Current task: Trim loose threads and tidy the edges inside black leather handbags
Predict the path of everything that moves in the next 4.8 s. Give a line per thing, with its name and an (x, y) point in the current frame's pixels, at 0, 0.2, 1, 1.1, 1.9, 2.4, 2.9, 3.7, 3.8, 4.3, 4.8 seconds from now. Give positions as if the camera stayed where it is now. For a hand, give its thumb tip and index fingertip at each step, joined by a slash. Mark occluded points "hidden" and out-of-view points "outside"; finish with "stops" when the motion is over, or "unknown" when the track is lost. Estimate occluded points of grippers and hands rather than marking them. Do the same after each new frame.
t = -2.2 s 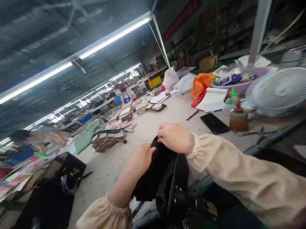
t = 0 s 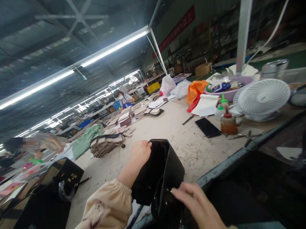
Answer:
black leather handbag: (159, 178) (159, 180) (154, 178) (152, 179) (157, 172) stops
left hand: (150, 143)/(148, 149) (149, 143)/(147, 148) (130, 174)/(126, 193) (129, 173)/(123, 194) (158, 151)/(155, 149) (155, 148)/(153, 154) (155, 147)/(151, 152) stops
right hand: (176, 219)/(171, 194) (165, 227)/(152, 216) (175, 152)/(162, 143) (170, 154)/(161, 145) (161, 149)/(159, 145) (160, 147)/(159, 146) (160, 145)/(162, 147) (164, 137)/(160, 138) (161, 145)/(157, 137) (158, 146)/(159, 147) (159, 146)/(160, 148)

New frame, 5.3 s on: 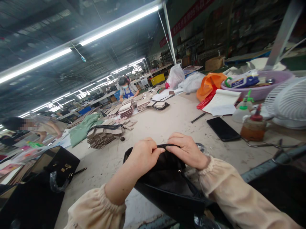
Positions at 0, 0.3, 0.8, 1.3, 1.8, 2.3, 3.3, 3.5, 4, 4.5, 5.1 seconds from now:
black leather handbag: (165, 183) (162, 183) (162, 182) (163, 182) (162, 180) (157, 182) stops
left hand: (162, 149)/(155, 156) (154, 151)/(149, 158) (153, 149)/(149, 156) (152, 147)/(148, 155) (151, 146)/(147, 154) (145, 148)/(141, 154) (145, 146)/(142, 152) (146, 147)/(142, 154) (138, 149)/(137, 153) (139, 146)/(136, 152) (139, 146)/(136, 153)
right hand: (167, 146)/(168, 151) (168, 145)/(168, 150) (168, 143)/(168, 148) (168, 144)/(166, 146) (158, 143)/(159, 146) (159, 143)/(162, 147) (152, 146)/(152, 144) (153, 145)/(155, 148) (153, 144)/(155, 147) (152, 145)/(155, 147) (149, 148)/(148, 143)

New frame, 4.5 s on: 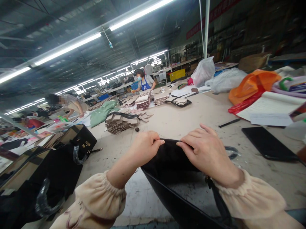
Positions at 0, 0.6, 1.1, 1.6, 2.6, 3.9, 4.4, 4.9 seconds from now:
black leather handbag: (181, 184) (181, 186) (181, 186) (180, 185) (180, 185) (190, 186) (192, 193) (185, 215)
left hand: (163, 141)/(159, 146) (163, 141)/(159, 147) (163, 141)/(159, 146) (161, 140)/(157, 146) (158, 150)/(154, 148) (166, 143)/(162, 147) (158, 197)/(161, 175) (130, 202)/(146, 214)
right hand: (181, 143)/(182, 146) (177, 146)/(175, 140) (174, 143)/(176, 148) (182, 143)/(183, 145) (170, 146)/(173, 150) (177, 144)/(180, 151) (176, 143)/(180, 150) (174, 153)/(181, 155)

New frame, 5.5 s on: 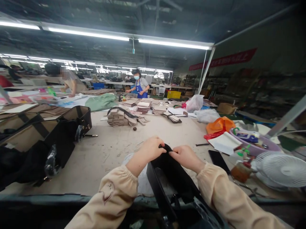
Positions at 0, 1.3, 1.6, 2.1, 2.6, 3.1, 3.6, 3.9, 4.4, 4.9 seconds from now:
black leather handbag: (175, 188) (172, 176) (172, 176) (173, 177) (173, 185) (174, 190) (175, 189) (173, 187) (172, 184) (172, 179)
left hand: (165, 150)/(165, 147) (166, 144)/(164, 147) (165, 149)/(166, 140) (161, 149)/(166, 147) (157, 159)/(158, 150) (158, 151)/(159, 148) (159, 153)/(160, 155) (162, 152)/(162, 147) (161, 145)/(159, 149) (161, 145)/(159, 148)
right hand: (171, 151)/(176, 160) (169, 146)/(176, 153) (171, 146)/(175, 153) (172, 144)/(174, 151) (172, 144)/(171, 150) (171, 145)/(170, 150) (171, 146)/(170, 151) (170, 146)/(169, 151) stops

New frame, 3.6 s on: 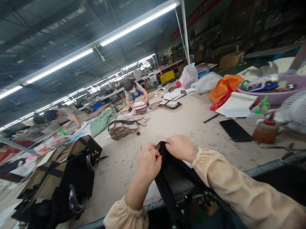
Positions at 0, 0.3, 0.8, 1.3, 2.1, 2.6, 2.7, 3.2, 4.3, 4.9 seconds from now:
black leather handbag: (185, 189) (184, 188) (181, 184) (180, 178) (181, 175) (180, 176) (180, 176) (181, 176) (182, 177) (171, 181)
left hand: (158, 155)/(160, 157) (160, 154)/(159, 148) (159, 146)/(158, 150) (159, 146)/(159, 149) (159, 145)/(159, 148) (163, 148)/(159, 144) (164, 150)/(158, 142) (162, 149)/(160, 149) (162, 148)/(161, 149) (151, 156)/(151, 148)
right hand: (168, 143)/(170, 147) (167, 143)/(170, 148) (167, 143)/(171, 148) (166, 144)/(172, 148) (164, 142)/(169, 145) (165, 141)/(170, 144) (165, 141)/(169, 144) (164, 143)/(169, 145) (163, 142)/(163, 144) (163, 142)/(165, 144)

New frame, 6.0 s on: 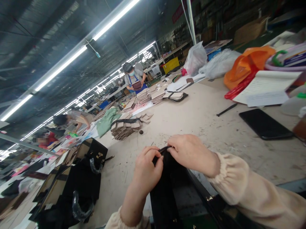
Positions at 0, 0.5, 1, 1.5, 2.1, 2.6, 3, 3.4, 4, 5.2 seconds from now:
black leather handbag: (178, 192) (177, 193) (179, 193) (180, 193) (182, 194) (185, 195) (188, 199) (190, 200) (189, 200) (184, 201)
left hand: (159, 157)/(162, 158) (160, 156)/(163, 157) (158, 153)/(160, 156) (158, 152)/(158, 157) (157, 152)/(158, 157) (158, 152)/(159, 154) (158, 151)/(159, 153) (158, 152)/(159, 152) (158, 152)/(158, 155) (158, 152)/(158, 158)
right hand: (171, 146)/(174, 151) (171, 146)/(174, 150) (170, 146)/(174, 150) (170, 146)/(175, 150) (170, 149)/(167, 147) (164, 147)/(170, 149) (164, 147)/(170, 148) (168, 148)/(168, 145) (165, 147)/(170, 148) (165, 147)/(171, 148)

